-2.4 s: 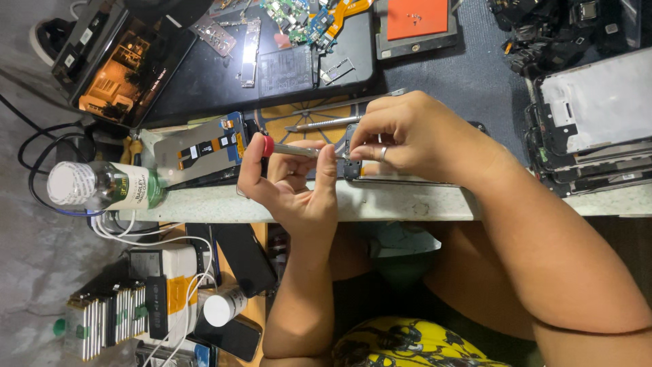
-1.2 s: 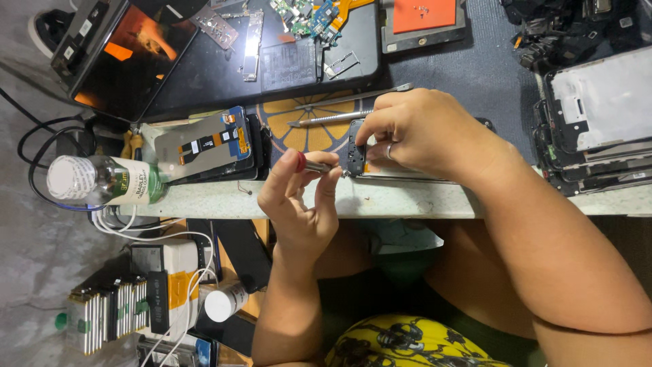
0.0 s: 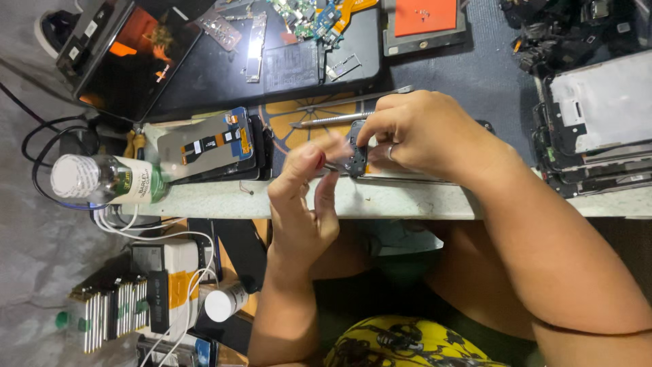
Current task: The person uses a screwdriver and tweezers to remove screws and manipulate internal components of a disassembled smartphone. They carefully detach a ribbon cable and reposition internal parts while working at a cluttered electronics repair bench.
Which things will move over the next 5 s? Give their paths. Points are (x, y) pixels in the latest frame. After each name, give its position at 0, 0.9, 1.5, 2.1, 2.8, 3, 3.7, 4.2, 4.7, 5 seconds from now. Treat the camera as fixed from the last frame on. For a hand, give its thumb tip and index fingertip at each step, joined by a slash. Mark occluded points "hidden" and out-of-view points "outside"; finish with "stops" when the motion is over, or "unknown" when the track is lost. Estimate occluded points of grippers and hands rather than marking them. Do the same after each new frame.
silver screwdriver with red cap: (332, 165) (322, 170) (324, 171) (297, 167) (303, 157) (295, 159) (312, 173) (333, 170) (344, 171) (345, 172)
left hand: (342, 173)/(309, 157) (340, 170)/(293, 161) (336, 171)/(294, 159) (317, 173)/(247, 167) (325, 156)/(253, 159) (319, 156)/(245, 162) (334, 172)/(276, 168) (347, 174)/(309, 161) (348, 174)/(329, 164) (358, 171)/(331, 165)

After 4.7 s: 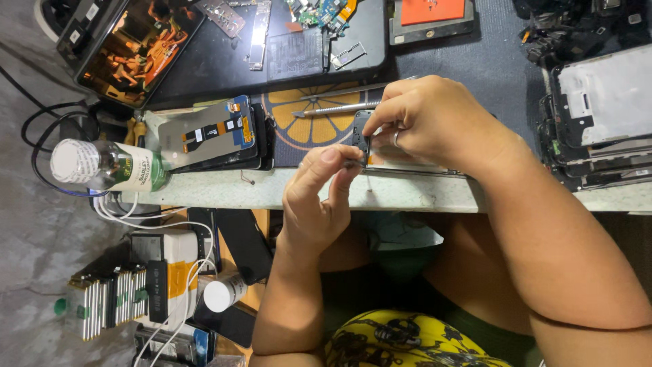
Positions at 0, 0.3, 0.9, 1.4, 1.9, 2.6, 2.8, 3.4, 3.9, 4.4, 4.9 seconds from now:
silver screwdriver with red cap: (345, 161) (346, 161) (353, 159) (350, 160) (348, 161) (344, 153) (322, 149) (296, 141) (303, 140) (310, 140) (315, 139)
disassembled smartphone frame: (413, 162) (410, 162) (420, 167) (441, 166) (425, 165) (416, 160) (416, 160) (414, 159) (402, 162) stops
left hand: (350, 165)/(331, 153) (360, 162)/(332, 154) (367, 161)/(334, 149) (376, 161)/(361, 146) (369, 169)/(337, 150) (360, 160)/(322, 141) (346, 153)/(292, 131) (313, 139)/(251, 131) (317, 139)/(257, 131) (326, 143)/(266, 127) (333, 144)/(272, 125)
right hand: (379, 139)/(370, 132) (378, 138)/(369, 131) (382, 140)/(371, 130) (384, 130)/(377, 128) (382, 136)/(372, 128) (370, 135)/(368, 128) (375, 135)/(368, 128) (377, 153)/(368, 138) (373, 143)/(373, 136) (370, 154)/(359, 132) (374, 150)/(366, 138)

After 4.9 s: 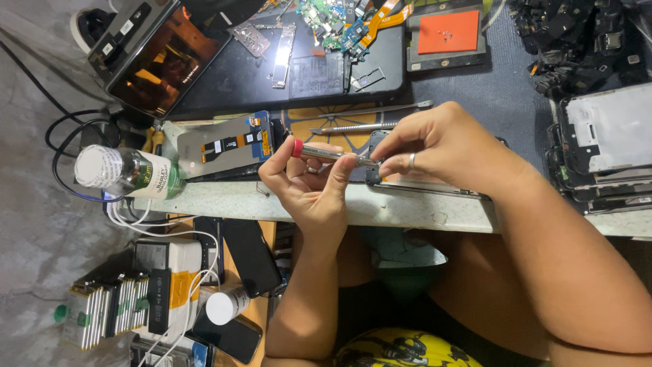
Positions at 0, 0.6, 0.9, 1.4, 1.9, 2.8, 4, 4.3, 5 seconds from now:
silver screwdriver with red cap: (332, 155) (334, 155) (333, 155) (326, 154) (328, 154) (315, 160) (335, 168) (324, 180) (324, 180)
disassembled smartphone frame: (428, 180) (428, 180) (428, 180) (428, 180) (428, 180) (434, 168) (441, 166) (437, 167) (434, 160)
left hand: (349, 160)/(292, 141) (351, 161)/(294, 141) (351, 161)/(294, 138) (345, 158)/(288, 139) (344, 162)/(291, 144) (325, 163)/(271, 145) (331, 185)/(335, 179) (378, 198)/(387, 187) (427, 197)/(429, 178)
right hand: (387, 168)/(379, 156) (385, 162)/(382, 163) (385, 159)/(384, 163) (393, 134)/(395, 140) (445, 9)/(456, 9) (464, 198)/(461, 174) (468, 195)/(468, 185) (475, 194)/(466, 185) (476, 198)/(459, 184)

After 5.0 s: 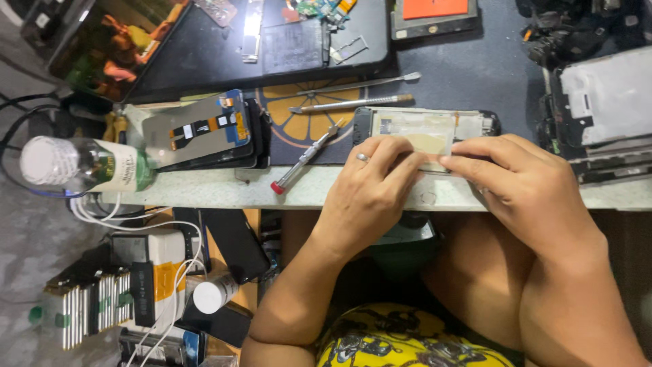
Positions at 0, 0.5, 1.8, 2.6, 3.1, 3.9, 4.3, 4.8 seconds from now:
orange ribbon cable: (430, 158) (429, 167) hidden hidden (442, 167) (420, 162) stops
left hand: (416, 177)/(419, 156) (428, 170)/(422, 168) (422, 179)/(427, 161) (420, 164)/(420, 160) (419, 151)/(415, 157) (390, 159)/(384, 147) (388, 146)/(382, 141) (396, 136)/(385, 141)
right hand: (467, 176)/(451, 161) (456, 170)/(450, 161) (449, 162)/(444, 153) (448, 150)/(452, 159) (457, 144)/(458, 150) (453, 147)/(454, 151) (458, 140)/(460, 149) (459, 143)/(459, 147)

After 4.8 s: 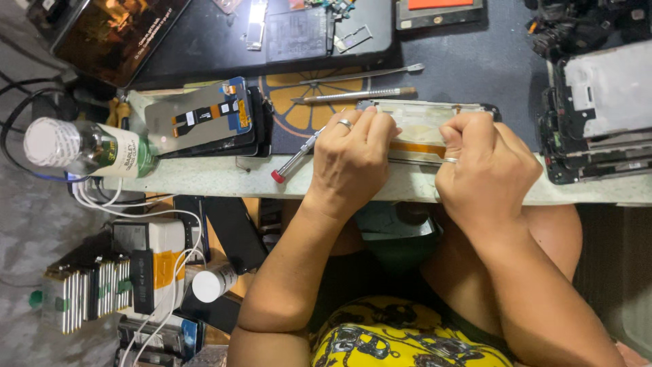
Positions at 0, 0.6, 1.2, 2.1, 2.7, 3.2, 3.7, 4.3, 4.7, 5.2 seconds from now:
orange ribbon cable: (419, 149) (415, 152) (419, 154) (447, 157) hidden hidden hidden (410, 147) (404, 150) hidden
left hand: (397, 126)/(385, 130) (386, 129)/(391, 122) (381, 130)/(392, 119) (463, 169)/(439, 158) (457, 155)/(443, 153) (452, 154)/(439, 159) (438, 151)/(425, 157) (410, 152)/(398, 159) (407, 159)/(398, 162) (397, 155)/(386, 162)
right hand: (459, 134)/(459, 137) (452, 129)/(450, 128) (465, 127)/(445, 120) (480, 148)/(447, 130) (466, 144)/(446, 127) (456, 144)/(446, 127) (454, 142)/(444, 128) (455, 144)/(444, 127) (473, 131)/(461, 128) (407, 165)/(398, 146)

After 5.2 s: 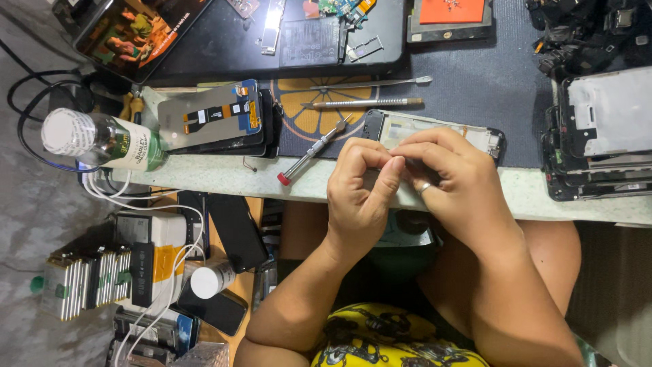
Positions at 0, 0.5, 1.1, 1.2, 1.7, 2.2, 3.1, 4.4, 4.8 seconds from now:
orange ribbon cable: hidden hidden hidden hidden hidden hidden (399, 171) (400, 154) (412, 155)
left hand: (398, 161)/(387, 167) (397, 163)/(388, 170) (402, 167)/(387, 171) (402, 166)/(387, 171) (402, 164)/(389, 167) (401, 161)/(388, 164) (408, 177)/(392, 163) (387, 167)/(379, 148) (395, 162)/(390, 152)
right hand: (408, 172)/(400, 153) (401, 165)/(398, 149) (401, 169)/(400, 153) (401, 169)/(400, 153) (400, 168)/(397, 147) (397, 168)/(398, 148) (390, 173)/(399, 152) (432, 164)/(433, 155) (425, 169)/(438, 153)

